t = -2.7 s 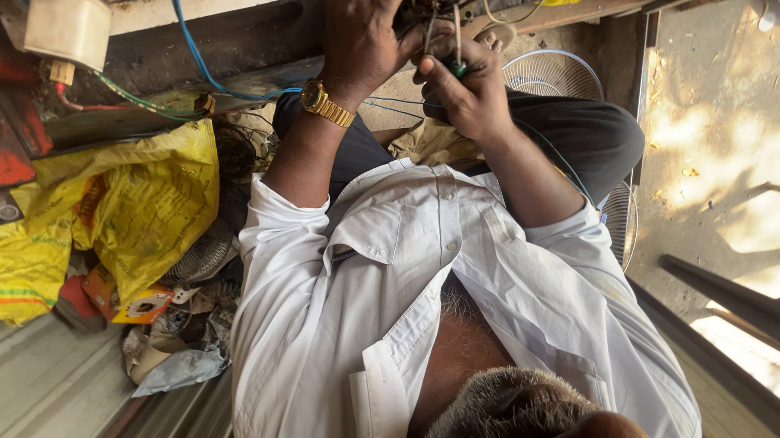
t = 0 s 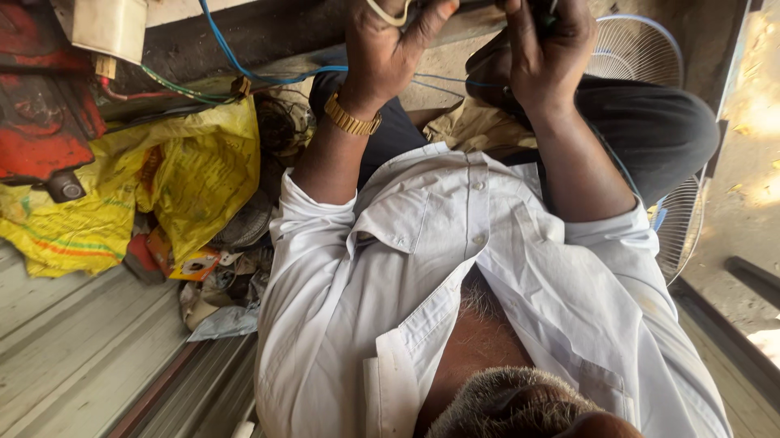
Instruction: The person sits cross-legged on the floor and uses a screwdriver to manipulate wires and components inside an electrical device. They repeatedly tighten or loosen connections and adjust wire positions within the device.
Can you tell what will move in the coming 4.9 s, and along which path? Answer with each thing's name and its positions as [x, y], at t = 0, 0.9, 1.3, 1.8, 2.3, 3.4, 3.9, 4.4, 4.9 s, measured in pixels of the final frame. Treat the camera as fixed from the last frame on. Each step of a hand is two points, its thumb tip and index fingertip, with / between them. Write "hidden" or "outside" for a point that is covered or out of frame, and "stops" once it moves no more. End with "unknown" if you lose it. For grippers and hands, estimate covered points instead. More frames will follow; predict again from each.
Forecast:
small electric motor with copper windings and leads: [451, 4] [505, 8] [483, 24] [465, 7] [457, 2] outside outside outside outside
green-handled screwdriver: [550, 16] [573, 27] [548, 43] [539, 41] [535, 35] [539, 15] [554, 6] outside outside
left hand: [450, 9]/outside [481, 50]/[475, 26] [463, 78]/[459, 56] [441, 77]/[439, 50] [433, 57]/[429, 37] outside outside unknown
right hand: outside/[525, 3] [525, 17]/[536, 10] [505, 39]/[507, 30] [497, 38]/[493, 26] [497, 31]/[493, 30] [503, 13]/outside [512, 7]/outside outside [502, 5]/outside

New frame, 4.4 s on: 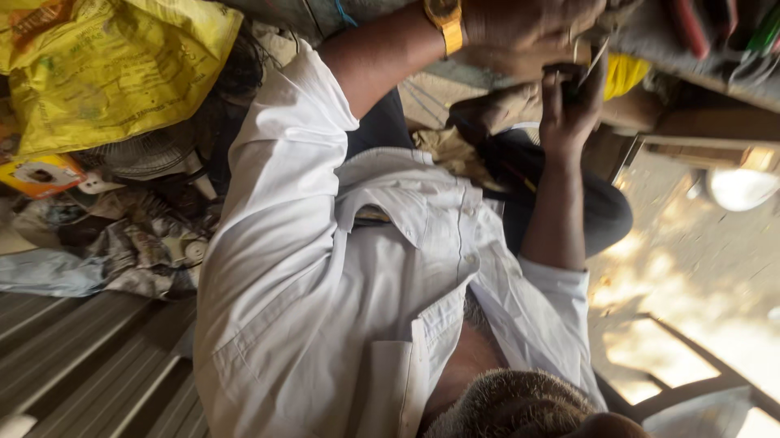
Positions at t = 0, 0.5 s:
small electric motor with copper windings and leads: [603, 1] outside
right hand: [548, 65]/[603, 28] [529, 66]/[578, 41]

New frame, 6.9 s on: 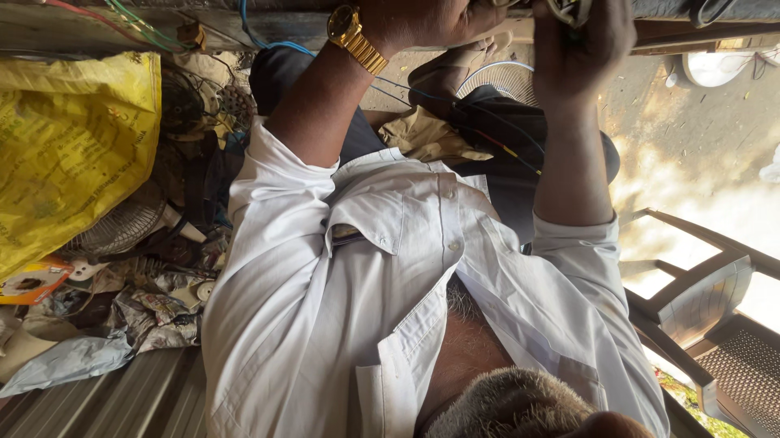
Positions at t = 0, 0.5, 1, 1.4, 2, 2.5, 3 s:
green-handled screwdriver: hidden hidden [561, 50] [548, 55] [540, 54] [537, 59] [541, 66]
right hand: [546, 6]/outside [539, 23]/[580, 2] [538, 21]/[557, 3] [521, 25]/[545, 12] [529, 38]/[543, 9] [518, 34]/[536, 23] [519, 41]/[544, 24]

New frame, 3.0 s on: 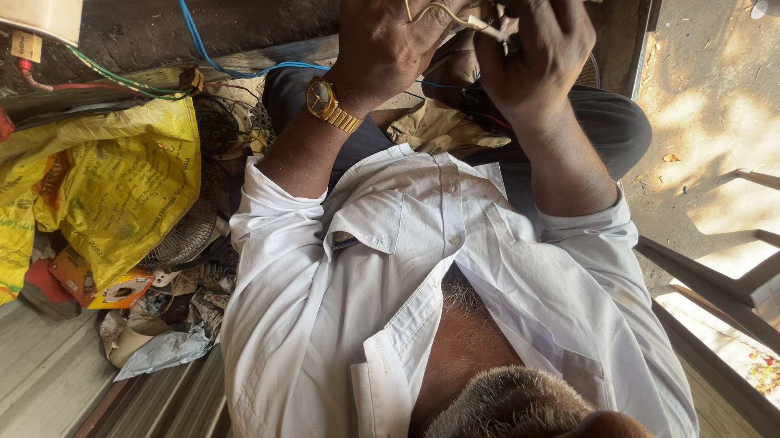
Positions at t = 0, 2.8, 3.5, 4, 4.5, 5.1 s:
dark blue test lead wire: hidden [535, 183] [559, 143] [566, 99] [494, 83] [494, 120]
light blue test lead wire: hidden [544, 184] [547, 124] [543, 112] [535, 90] [571, 65]
left hand: [443, 13]/outside [388, 127]/[389, 97] [410, 120]/[410, 90] [524, 165]/[545, 111] [514, 108]/[526, 80] [471, 119]/[490, 94]
right hand: [482, 20]/outside [580, 188]/[582, 186] [632, 149]/[630, 147] [465, 121]/[477, 108] [421, 131]/[423, 116] [547, 89]/[556, 74]

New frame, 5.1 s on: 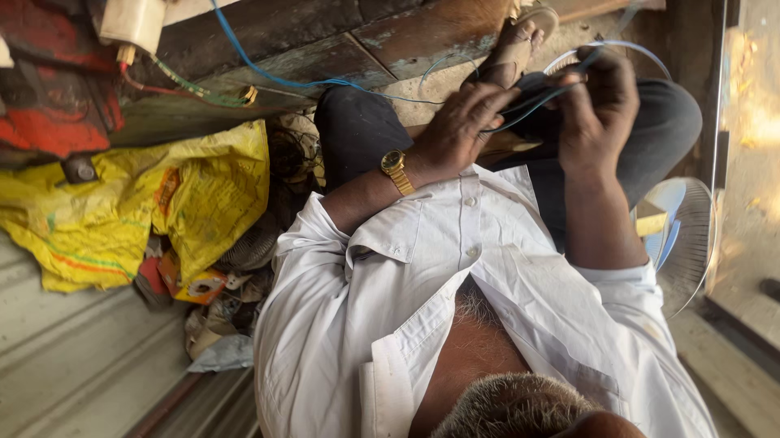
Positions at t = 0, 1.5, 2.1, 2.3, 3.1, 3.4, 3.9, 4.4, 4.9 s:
dark blue test lead wire: [518, 118] [365, 14] [396, 58] [407, 57] [390, 52] [413, 62] [422, 65] [430, 67] [438, 70]
light blue test lead wire: [603, 46] hidden [522, 45] [493, 66] [546, 37] [591, 16] [597, 7] [560, 36] [531, 46]
left hand: [493, 120]/[509, 89] [382, 16]/outside [393, 77]/[403, 57] [404, 72]/[413, 52] [390, 72]/[389, 43] [406, 76]/[409, 55] unknown
right hand: [576, 76]/[588, 60] outside [539, 82]/[534, 61] [515, 93]/[513, 71] [561, 64]/[552, 56] [600, 48]/[595, 37] [598, 40]/[597, 28] [567, 57]/[565, 55] [547, 61]/[544, 68]

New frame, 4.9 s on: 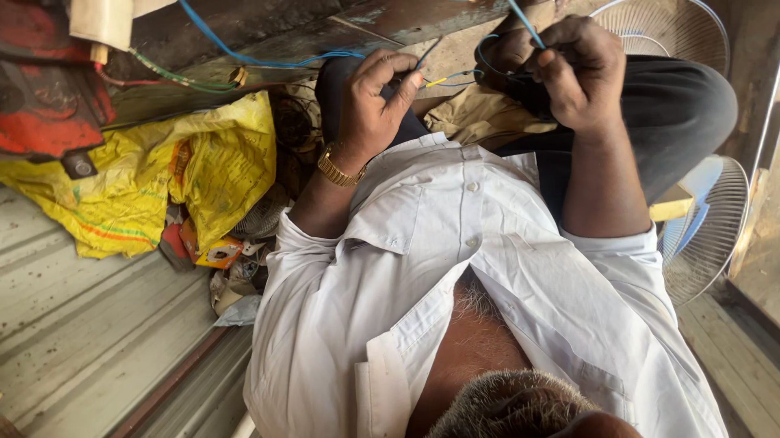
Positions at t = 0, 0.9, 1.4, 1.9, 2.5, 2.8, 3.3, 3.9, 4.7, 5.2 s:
dark blue test lead wire: [422, 60] [444, 38] [445, 37] [450, 34] [447, 42] [445, 39] [443, 36] [444, 34] [444, 34] [459, 49]
light blue test lead wire: [529, 27] [505, 33] [505, 32] [502, 32] [513, 26] [507, 24] [503, 26] [496, 31] [500, 33] [539, 17]
left hand: [419, 76]/[415, 67] [441, 60]/[439, 50] [442, 60]/[439, 50] [446, 57]/[444, 46] [443, 63]/[440, 55] [442, 59]/[438, 53] [440, 57]/[438, 49] [441, 55]/[438, 49] [440, 55]/[439, 47] [456, 69]/[453, 64]
right hand: [545, 47]/[545, 52] [523, 50]/[521, 54] [517, 50]/[517, 52] [514, 50]/[517, 53] [521, 42]/[513, 37] [512, 41]/[506, 31] [509, 44]/[504, 34] [506, 49]/[510, 51] [511, 51]/[513, 50] [533, 48]/[539, 38]

